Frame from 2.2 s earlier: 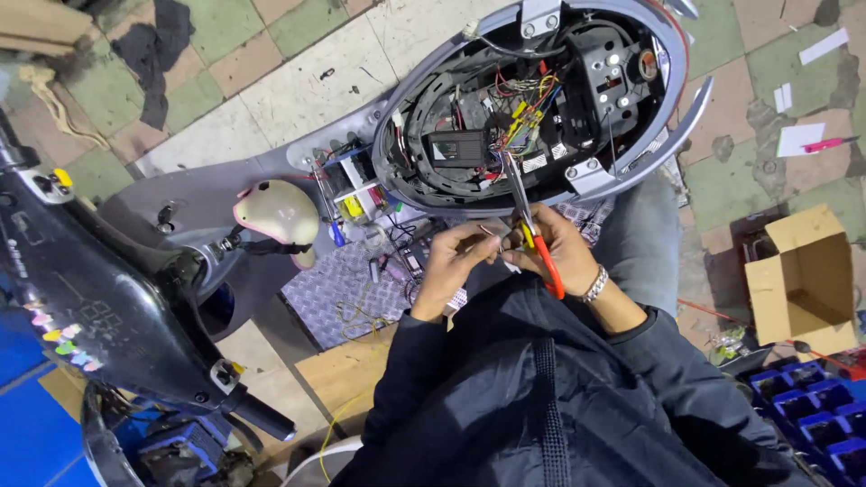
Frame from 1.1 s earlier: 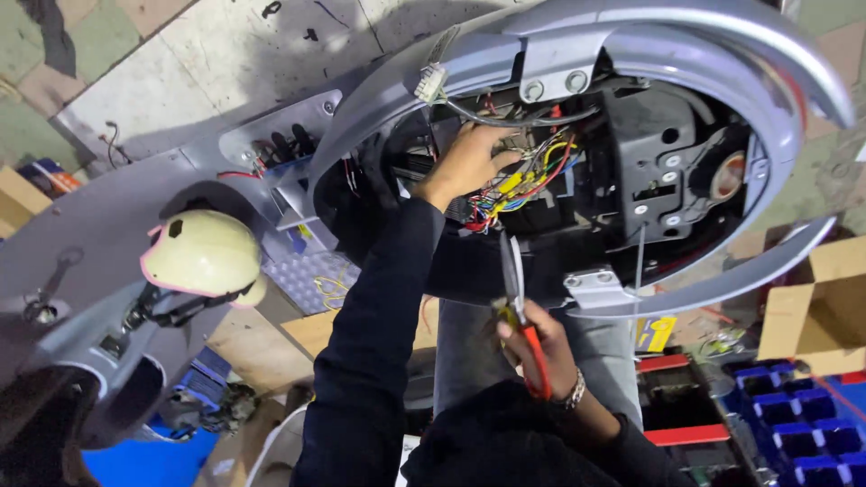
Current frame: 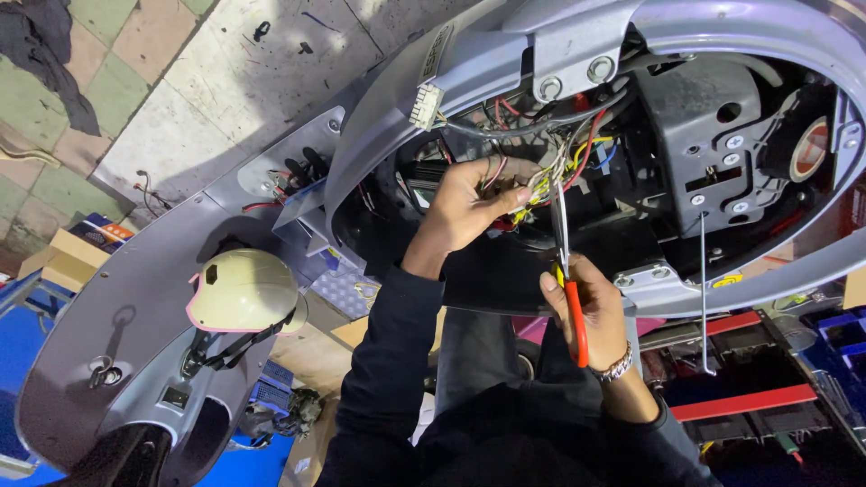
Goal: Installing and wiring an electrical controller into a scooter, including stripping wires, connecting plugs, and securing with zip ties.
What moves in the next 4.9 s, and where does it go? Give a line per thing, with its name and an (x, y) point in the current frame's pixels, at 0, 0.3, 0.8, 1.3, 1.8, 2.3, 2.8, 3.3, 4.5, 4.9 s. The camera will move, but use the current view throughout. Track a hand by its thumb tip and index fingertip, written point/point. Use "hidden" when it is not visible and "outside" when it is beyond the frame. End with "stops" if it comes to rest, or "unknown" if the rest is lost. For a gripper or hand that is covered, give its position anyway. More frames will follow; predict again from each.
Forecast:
scissors with red and yellow handles: (567, 275) (568, 274) (574, 268) (569, 267) (577, 244) (577, 245) (575, 246) (587, 250) (615, 193) (612, 195)
bundle of coloured wires with white plug: (544, 179) (548, 177) (555, 163) (568, 167) (595, 160) (596, 159) (594, 160) (598, 166) (585, 178) (590, 177)
left hand: (532, 194)/(535, 173) (530, 204)/(534, 175) (532, 205)/(533, 171) (560, 169)/(554, 158) (574, 194)/(572, 180) (573, 201)/(572, 183) (574, 198)/(571, 181) (571, 192)/(569, 174) (569, 177)/(572, 170) (577, 182)/(576, 173)
right hand: (546, 275)/(546, 268) (547, 278)/(548, 270) (552, 273)/(565, 258) (549, 269)/(564, 265) (551, 252)/(587, 239) (558, 248)/(582, 237) (565, 253)/(575, 244) (565, 250)/(576, 248) (573, 182)/(601, 183) (581, 193)/(608, 185)

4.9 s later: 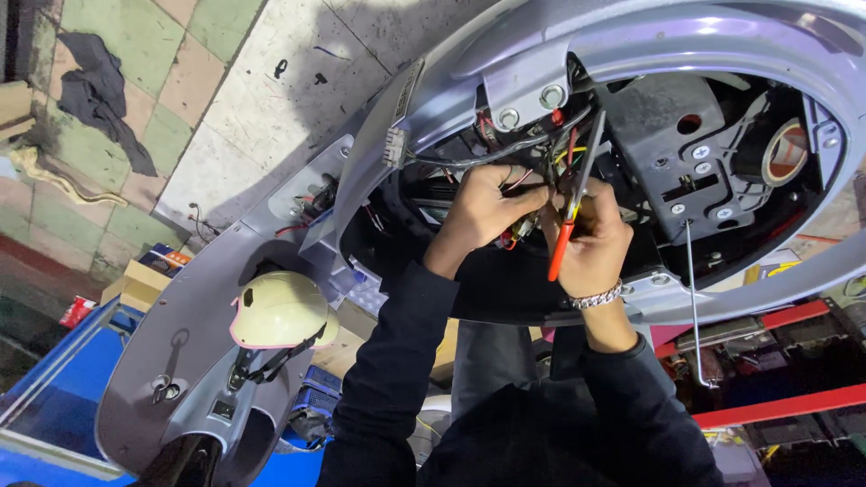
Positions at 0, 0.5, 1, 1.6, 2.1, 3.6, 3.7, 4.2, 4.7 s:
scissors with red and yellow handles: (574, 203) (570, 202) (596, 211) (586, 208) (606, 225) (569, 252) (564, 258) (550, 251) (550, 250)
bundle of coloured wires with white plug: (545, 189) (545, 188) (543, 194) (541, 197) (549, 209) (540, 205) (535, 201) (539, 183) (540, 177)
left hand: (543, 195)/(544, 186) (547, 194)/(535, 193) (524, 196)/(527, 191) (537, 202)/(538, 199) (464, 164)/(461, 164) (529, 209)/(526, 199) (532, 205)/(528, 194) (536, 209)/(535, 194) (537, 207)/(542, 197)
right hand: (545, 205)/(567, 195) (534, 208)/(558, 197) (555, 213)/(576, 199) (546, 214)/(565, 198) (558, 231)/(576, 215) (532, 254)/(564, 235) (540, 258)/(562, 249) (531, 259)/(563, 243) (535, 262)/(563, 242)

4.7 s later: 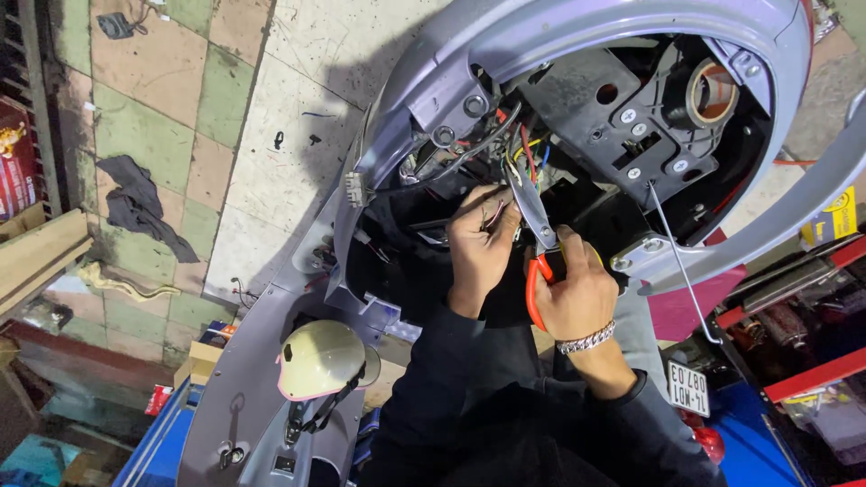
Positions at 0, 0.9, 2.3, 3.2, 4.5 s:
scissors with red and yellow handles: (544, 243) (544, 247) (553, 213) (540, 201) (535, 206)
bundle of coloured wires with white plug: (520, 173) (522, 176) (509, 208) (498, 198) (497, 201)
left hand: (522, 203)/(525, 192) (526, 205)/(524, 193) (443, 190)/(437, 203) (500, 207)/(499, 203) (489, 204)/(484, 194)
right hand: (531, 257)/(556, 233) (532, 259)/(544, 247) (515, 217)/(531, 201) (498, 213)/(511, 194) (495, 215)/(521, 196)

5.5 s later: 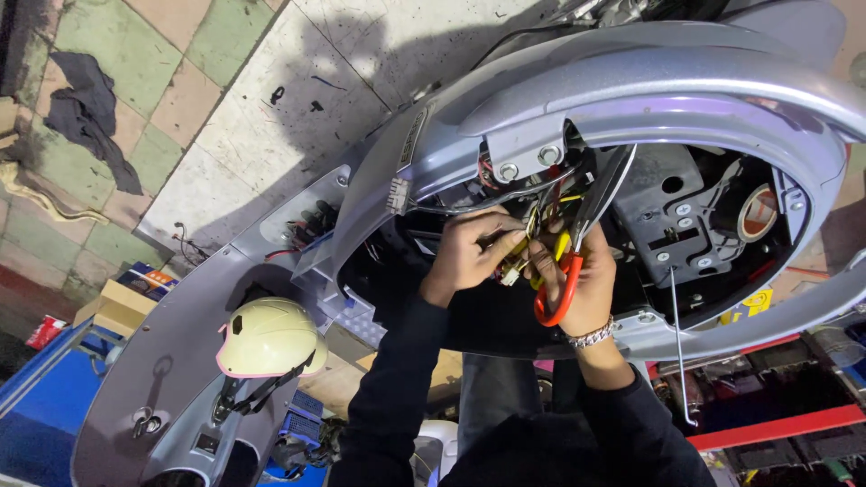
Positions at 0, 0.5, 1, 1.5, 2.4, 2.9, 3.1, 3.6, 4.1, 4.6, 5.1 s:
scissors with red and yellow handles: (578, 241) (574, 238) (577, 233) (576, 229) (573, 230) (567, 237) (574, 238) (574, 245) (561, 251) (549, 233) (560, 236)
bundle of coloured wires with white plug: (534, 227) (532, 229) (536, 224) (531, 221) (529, 224) (528, 220) (529, 217) (531, 216) (534, 209) (528, 215) (526, 222)
left hand: (522, 235)/(525, 232) (528, 215)/(522, 213) (522, 206)/(517, 206) (527, 223)/(524, 207) (523, 229)/(527, 216) (523, 224)/(523, 212) (517, 219)/(519, 209) (498, 196)/(521, 190) (520, 199)/(516, 191) (519, 209)/(517, 214) (509, 208)/(506, 203)
right hand: (533, 244)/(553, 232) (535, 239)/(556, 230) (539, 235)/(557, 226) (535, 235)/(552, 220) (532, 240)/(547, 219) (523, 246)/(543, 231) (529, 237)/(560, 229) (530, 238)/(560, 225) (518, 242)/(547, 227) (507, 228)/(545, 218) (526, 229)/(547, 219)

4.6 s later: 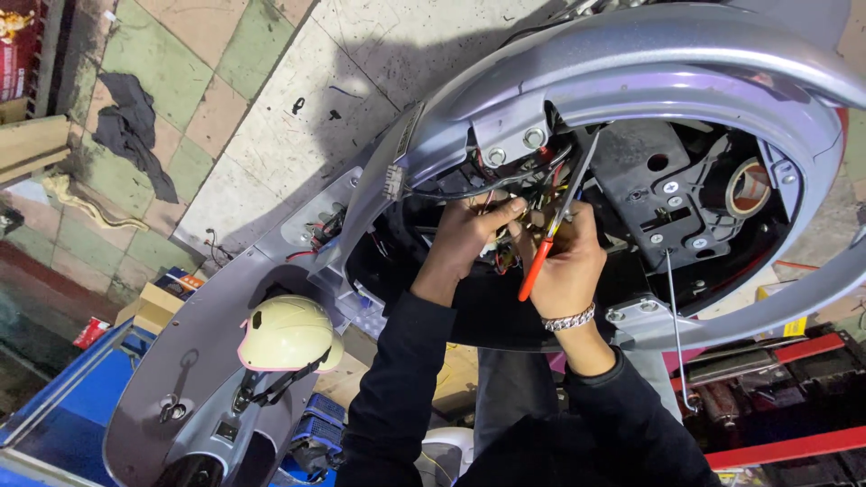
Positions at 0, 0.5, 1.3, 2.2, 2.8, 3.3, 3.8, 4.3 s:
bundle of coloured wires with white plug: (533, 210) (531, 217) (520, 216) (513, 211) (518, 221) (513, 221) (511, 220) (518, 225)
left hand: (524, 205)/(522, 210) (513, 203)/(511, 199) (494, 218)/(493, 213) (502, 206)/(503, 204) (513, 208)/(509, 220) (508, 217)/(517, 226) (512, 226)/(501, 221) (523, 200)/(514, 211)
right hand: (512, 223)/(549, 212) (531, 224)/(552, 213) (526, 223)/(548, 215) (516, 223)/(535, 208) stops

